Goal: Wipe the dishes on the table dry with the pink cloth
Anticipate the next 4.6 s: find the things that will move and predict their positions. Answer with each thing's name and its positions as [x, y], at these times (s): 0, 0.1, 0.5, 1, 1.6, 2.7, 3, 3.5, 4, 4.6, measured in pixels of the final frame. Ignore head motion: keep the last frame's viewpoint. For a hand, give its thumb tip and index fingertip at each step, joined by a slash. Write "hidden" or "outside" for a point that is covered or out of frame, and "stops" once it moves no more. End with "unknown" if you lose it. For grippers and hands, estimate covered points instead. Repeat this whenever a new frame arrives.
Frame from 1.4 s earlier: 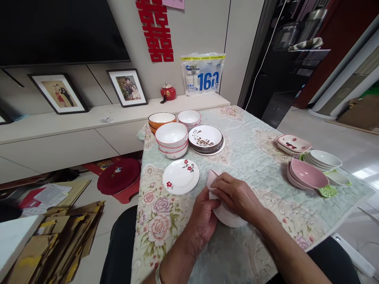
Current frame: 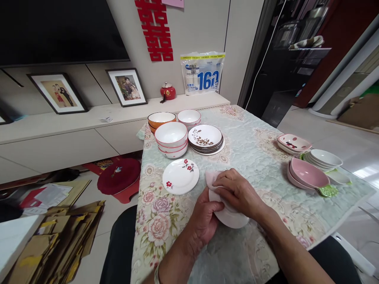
small white plate with red flowers: [229, 205] [230, 206] [229, 201] [227, 198] [230, 202] [230, 202] [229, 204] [219, 191] stops
pink cloth: [212, 181] [214, 179] [227, 178] [214, 178] [215, 179] [217, 175] [212, 182] [221, 177] [247, 222] [217, 184]
left hand: [226, 210]/[225, 186] [226, 210]/[225, 187] [226, 204]/[224, 181] [226, 204]/[223, 185] [226, 207]/[225, 190] [225, 210]/[225, 187] [224, 211]/[225, 188] [220, 201]/[218, 177] [222, 206]/[220, 178] [216, 196]/[219, 183]
right hand: [219, 187]/[214, 188] [221, 186]/[215, 183] [226, 179]/[220, 173] [216, 186]/[212, 184] [218, 186]/[217, 189] [221, 183]/[216, 184] [218, 190]/[213, 193] [220, 186]/[220, 190] [227, 189]/[227, 195] [216, 198]/[216, 204]

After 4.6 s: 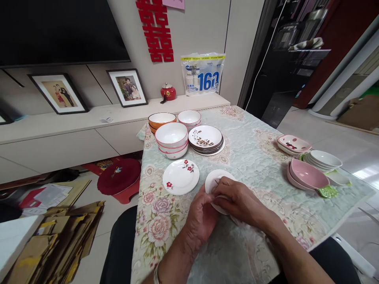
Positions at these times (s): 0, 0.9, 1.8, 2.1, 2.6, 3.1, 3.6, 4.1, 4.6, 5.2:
pink cloth: [217, 184] [251, 214] [244, 218] [242, 225] [241, 224] [219, 182] [219, 182] [222, 183] [218, 181] [215, 181]
left hand: [216, 196]/[220, 183] [222, 205]/[220, 179] [219, 189]/[218, 178] [220, 190]/[219, 180] [219, 191]/[219, 180] [219, 189]/[218, 177] stops
right hand: [217, 199]/[216, 204] [233, 190]/[233, 195] [229, 186]/[229, 190] [221, 192]/[223, 197] [221, 191]/[223, 195] [220, 191]/[218, 196] [222, 191]/[222, 198] [225, 195]/[223, 201] [219, 191]/[217, 197] [220, 188]/[214, 188]

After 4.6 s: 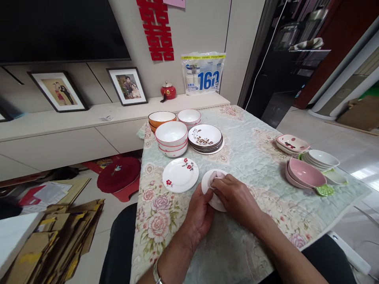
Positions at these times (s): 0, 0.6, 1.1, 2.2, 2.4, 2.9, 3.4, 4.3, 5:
small white plate with red flowers: [217, 190] [217, 190] [218, 191] [223, 180] [224, 178] [227, 183] [252, 156] [267, 152] [271, 155]
pink cloth: [216, 178] [214, 179] [228, 205] [252, 208] [248, 209] stops
right hand: [217, 190]/[216, 195] [219, 186]/[213, 186] [223, 182]/[218, 182] [239, 169]/[234, 172] [242, 165]/[229, 169] [234, 175]/[235, 180] [257, 158]/[260, 163] [263, 156]/[268, 157] [252, 167]/[254, 164]

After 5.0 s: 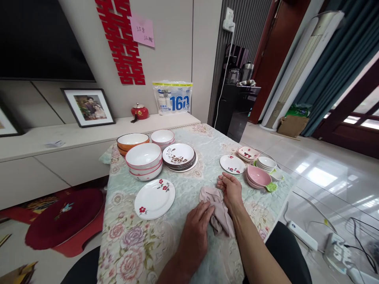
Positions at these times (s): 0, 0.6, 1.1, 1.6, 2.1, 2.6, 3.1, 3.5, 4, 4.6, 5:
small white plate with red flowers: [155, 198] [155, 198] [154, 200] [158, 199] [156, 201] [164, 198] [168, 198] [168, 201] [187, 214] stops
pink cloth: [218, 211] [218, 211] [218, 211] [218, 211] [218, 211] [218, 211] [218, 211] [202, 223] [205, 216] [185, 212] [184, 210]
left hand: [202, 224]/[215, 207] [157, 202]/[150, 189] [145, 207]/[136, 200] [143, 209]/[139, 198] [142, 211]/[140, 197] [150, 206]/[146, 194] [162, 202]/[158, 190] [164, 204]/[158, 192] [187, 226]/[182, 196] [187, 232]/[184, 195] [189, 232]/[185, 196]
right hand: [222, 177]/[224, 174] [210, 182]/[209, 179] [209, 182]/[208, 180] [200, 184]/[199, 182] [169, 193]/[176, 191] [178, 192]/[184, 191] [183, 191]/[190, 189] [197, 209]/[196, 202] [207, 205]/[206, 195] [189, 204]/[183, 201] [191, 202]/[186, 195]

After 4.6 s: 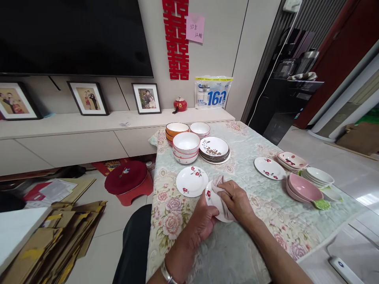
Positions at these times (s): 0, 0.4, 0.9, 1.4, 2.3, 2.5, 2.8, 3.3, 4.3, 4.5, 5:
small white plate with red flowers: [221, 202] [222, 202] [222, 203] [220, 202] [221, 203] [223, 203] [228, 202] [226, 203] [231, 201] stops
pink cloth: [222, 197] [220, 194] [216, 199] [214, 198] [210, 196] [218, 199] [232, 199] [217, 198] [235, 199] [233, 196] [231, 193]
left hand: [221, 215]/[217, 183] [222, 216]/[219, 185] [221, 216]/[220, 185] [221, 215]/[220, 187] [220, 216]/[219, 184] [220, 217]/[219, 184] [221, 215]/[220, 187] [225, 213]/[225, 190] [226, 208]/[224, 187] [227, 211]/[225, 188] [225, 213]/[226, 190]
right hand: [221, 193]/[215, 189] [223, 191]/[219, 185] [218, 194]/[213, 191] [214, 194]/[213, 195] [211, 193]/[209, 193] [215, 188]/[213, 187] [228, 182]/[228, 183] [217, 191]/[215, 190] [232, 182]/[231, 182] [232, 182]/[231, 181] [228, 182]/[226, 182]

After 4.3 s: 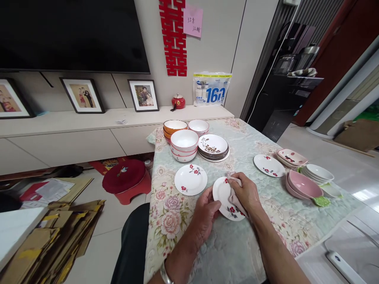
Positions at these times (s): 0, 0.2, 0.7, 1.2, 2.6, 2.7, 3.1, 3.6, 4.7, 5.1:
pink cloth: [235, 197] [231, 194] [230, 191] [225, 192] [236, 195] [232, 193] [216, 195] [218, 197] [227, 193] [219, 197]
right hand: [230, 179]/[230, 179] [231, 180]/[230, 179] [227, 180]/[225, 179] [222, 185]/[220, 183] [234, 179]/[232, 177] [231, 179]/[230, 177] [216, 190]/[213, 190] [215, 192]/[214, 194] [223, 182]/[222, 182] [214, 188]/[213, 189]

